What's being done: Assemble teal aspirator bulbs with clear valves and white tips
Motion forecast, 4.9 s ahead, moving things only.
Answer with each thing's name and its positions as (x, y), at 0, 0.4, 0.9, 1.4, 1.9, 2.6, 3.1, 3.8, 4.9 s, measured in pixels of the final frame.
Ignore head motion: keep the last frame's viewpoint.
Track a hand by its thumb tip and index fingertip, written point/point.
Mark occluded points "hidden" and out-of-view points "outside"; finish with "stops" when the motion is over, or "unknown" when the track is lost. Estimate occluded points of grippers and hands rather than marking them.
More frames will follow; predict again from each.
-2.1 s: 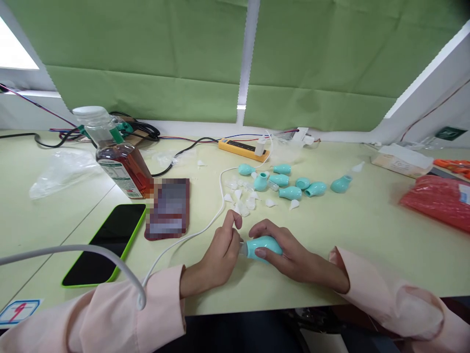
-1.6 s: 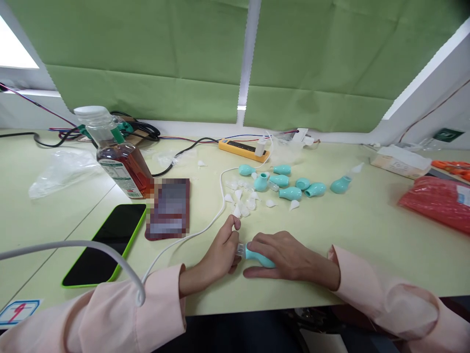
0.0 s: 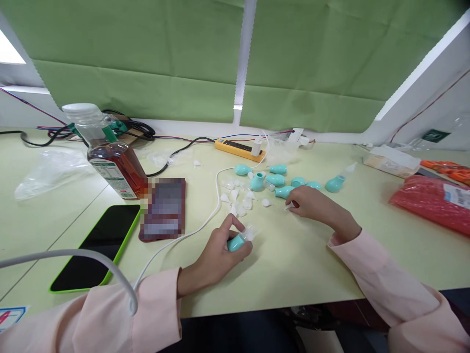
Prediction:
teal aspirator bulb: (236, 243) (235, 242) (235, 241) (238, 245) (237, 250) (337, 195) stops
clear plastic valve: (248, 234) (251, 237) (252, 235) (253, 240) (253, 242) (346, 186) stops
white cone tip: hidden (271, 224) (263, 230) (263, 235) (263, 238) (353, 180) stops
clear plastic valve: hidden hidden hidden hidden hidden hidden hidden (245, 208) (242, 231)
left hand: (252, 242)/(244, 234) (245, 244)/(244, 240) (250, 244)/(247, 240) (256, 247)/(260, 245) (255, 250)/(257, 251) (245, 239)/(255, 236) (242, 239)/(251, 239) (247, 232)/(242, 219) (247, 238)/(246, 227)

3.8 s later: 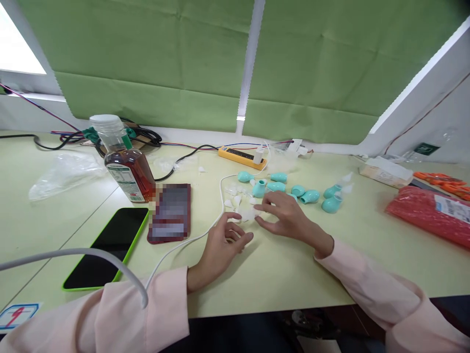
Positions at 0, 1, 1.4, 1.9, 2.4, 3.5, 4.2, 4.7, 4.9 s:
clear plastic valve: (248, 213) (246, 234) (244, 232) (245, 232) (245, 233) (253, 240) (252, 232) stops
small white valve cap: hidden hidden (252, 226) (252, 231) (251, 232) hidden (245, 229) (245, 228) (243, 231)
left hand: (251, 235)/(246, 223) (250, 241)/(249, 231) (250, 236)/(244, 222) (252, 236)/(246, 225) (252, 237)/(249, 227) (257, 244)/(257, 238) (254, 239)/(248, 219) (256, 240)/(254, 221) (258, 242)/(259, 231)
right hand: (257, 215)/(254, 211) (233, 191)/(237, 196) (253, 223)/(250, 225) (254, 230)/(251, 231) (253, 234)/(251, 231) (256, 244)/(253, 235) (259, 238)/(256, 228) (258, 236)/(255, 229) (258, 242)/(256, 234)

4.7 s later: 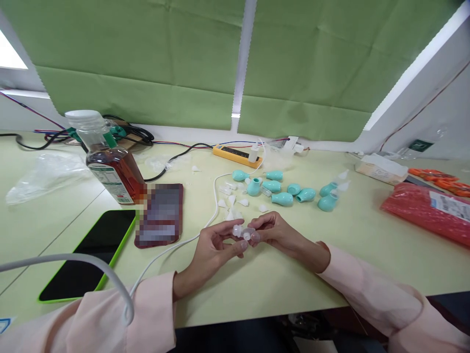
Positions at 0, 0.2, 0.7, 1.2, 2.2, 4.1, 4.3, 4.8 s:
teal aspirator bulb: (254, 186) (254, 186) (254, 186) (254, 186) (254, 186) (254, 256) stops
clear plastic valve: (245, 233) (243, 236) (236, 233) (237, 234) (237, 232) (233, 252) stops
left hand: (249, 243)/(248, 223) (251, 246)/(252, 233) (245, 234)/(246, 231) (249, 239)/(243, 234) (243, 236)/(243, 239) (225, 238)/(232, 248) (234, 239)/(232, 257) (229, 234)/(226, 259)
right hand: (252, 239)/(248, 232) (251, 245)/(249, 237) (257, 222)/(254, 215) (262, 213)/(260, 208) (256, 190)/(261, 178) (250, 260)/(246, 249) (243, 271)/(246, 249) (243, 266)/(244, 248)

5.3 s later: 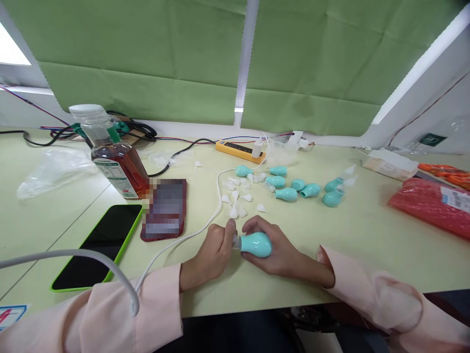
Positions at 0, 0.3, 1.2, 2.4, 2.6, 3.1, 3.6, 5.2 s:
teal aspirator bulb: (256, 244) (258, 236) (235, 243) (234, 249) (233, 249) (233, 244) (233, 243) (352, 202)
clear plastic valve: (238, 232) (237, 223) (254, 239) (249, 242) (249, 242) (247, 235) (247, 234) (365, 191)
white cone tip: (261, 208) (261, 208) (266, 230) (259, 239) (258, 238) (256, 230) (255, 229) (372, 185)
right hand: (247, 253)/(246, 233) (244, 249)/(254, 220) (273, 237)/(264, 231) (265, 244)/(256, 243) (265, 243)/(257, 240) (260, 232)/(259, 236) (258, 229)/(258, 237) (367, 180)/(378, 189)

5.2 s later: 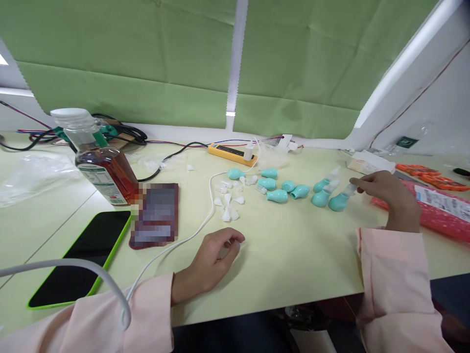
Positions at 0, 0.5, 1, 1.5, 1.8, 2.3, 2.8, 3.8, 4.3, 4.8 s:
clear plastic valve: hidden hidden (240, 213) (233, 227) (239, 247) (241, 253) (241, 257) (235, 236) (235, 227) (235, 236)
small white valve cap: hidden hidden hidden hidden hidden hidden hidden (231, 209) (242, 222) (239, 224)
white cone tip: (226, 216) (226, 216) (226, 216) (226, 216) (226, 216) (229, 226) (233, 223) (241, 211) (246, 205) (246, 205)
left hand: (238, 243)/(245, 244) (237, 246)/(245, 249) (237, 237)/(239, 236) (236, 230)/(232, 225) (239, 254)/(240, 248) (237, 261)/(241, 254) (238, 264)/(242, 256) (240, 243)/(237, 231) (236, 229)/(235, 225) (240, 235)/(242, 228)
right hand: (351, 181)/(362, 190) (243, 220)/(236, 201) (239, 217)/(233, 205) (238, 228)/(234, 207) (228, 217)/(220, 211) (235, 227)/(229, 220) (237, 222)/(234, 222) (233, 214)/(231, 214) (247, 224)/(242, 224) (245, 230)/(239, 229)

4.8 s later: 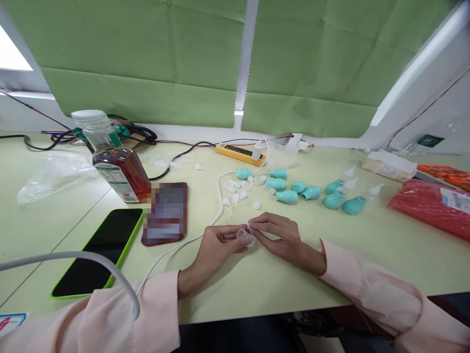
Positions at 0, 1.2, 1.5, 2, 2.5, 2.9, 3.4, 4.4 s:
white cone tip: (256, 205) (256, 205) (256, 205) (256, 205) (256, 205) (256, 205) (266, 223) (256, 229)
left hand: (250, 235)/(251, 228) (252, 240)/(255, 228) (252, 241)/(255, 228) (251, 240)/(254, 228) (252, 250)/(256, 229) (253, 247)/(257, 234) (252, 240)/(248, 226) (247, 233)/(250, 235)
right hand: (255, 231)/(249, 230) (254, 231)/(250, 231) (255, 233)/(249, 233) (254, 238)/(246, 235) (253, 241)/(252, 229) (260, 208)/(263, 194) (265, 226)/(259, 218) (263, 238)/(258, 233)

